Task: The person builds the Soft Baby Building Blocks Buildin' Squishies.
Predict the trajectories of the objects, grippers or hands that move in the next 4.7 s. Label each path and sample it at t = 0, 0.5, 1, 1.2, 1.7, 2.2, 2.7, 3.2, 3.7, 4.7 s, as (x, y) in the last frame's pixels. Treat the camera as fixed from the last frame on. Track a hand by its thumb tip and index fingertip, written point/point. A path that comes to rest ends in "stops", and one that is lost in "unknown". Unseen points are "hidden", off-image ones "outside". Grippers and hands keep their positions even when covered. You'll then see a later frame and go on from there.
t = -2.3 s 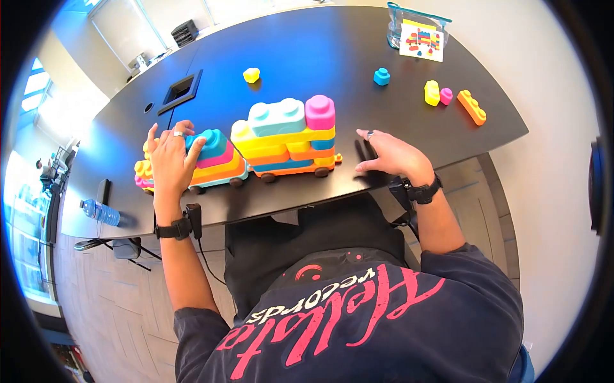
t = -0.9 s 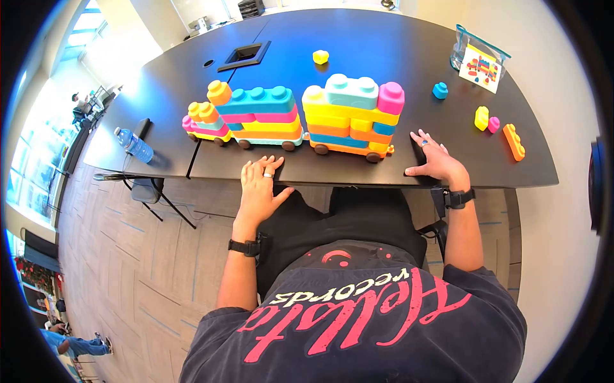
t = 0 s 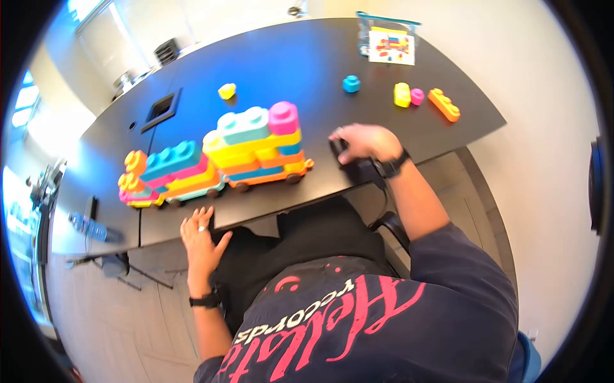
small yellow one-stud block: (227, 91) (227, 91) (221, 92) (225, 96) (311, 25) (226, 260) (124, 190) (131, 191) (135, 198) (138, 193)
left hand: (226, 232)/(209, 206) (227, 235)/(208, 208) (228, 238)/(209, 214) (231, 238)/(213, 212) (253, 238)/(233, 205) (235, 268)/(210, 227) (121, 199)/(119, 177) (128, 198)/(128, 178) (138, 206)/(133, 183) (147, 210)/(140, 182)
right hand: (341, 163)/(330, 135) (256, 83)/(255, 67) (221, 99)/(221, 85) (224, 103)/(221, 89) (313, 36)/(302, 14) (247, 276)/(211, 234) (289, 223)/(280, 201) (319, 148)/(313, 109) (322, 120)/(298, 92) (346, 122)/(321, 78)

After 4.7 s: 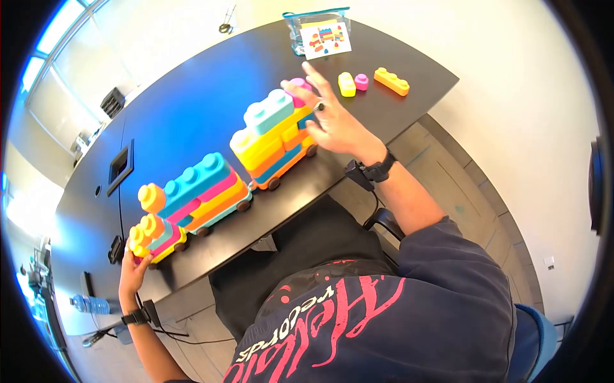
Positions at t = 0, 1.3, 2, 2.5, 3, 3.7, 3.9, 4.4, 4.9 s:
small pink one-stud block: (362, 82) (342, 73) (365, 75) stops
yellow two-stud block: (346, 85) (346, 85) (366, 86) stops
left hand: (150, 255)/(134, 230) (158, 266)/(130, 255) (158, 262)/(128, 250) (159, 265)/(121, 261) (159, 264)/(126, 262) (166, 272)/(139, 269) (166, 273)/(136, 270) (166, 273)/(139, 269) (116, 242)/(95, 230)
right hand: (315, 113)/(289, 82) (348, 72)/(341, 67) (365, 88)/(372, 81) (351, 158)/(357, 117) (342, 149)/(356, 115) (343, 142)/(352, 113) stops

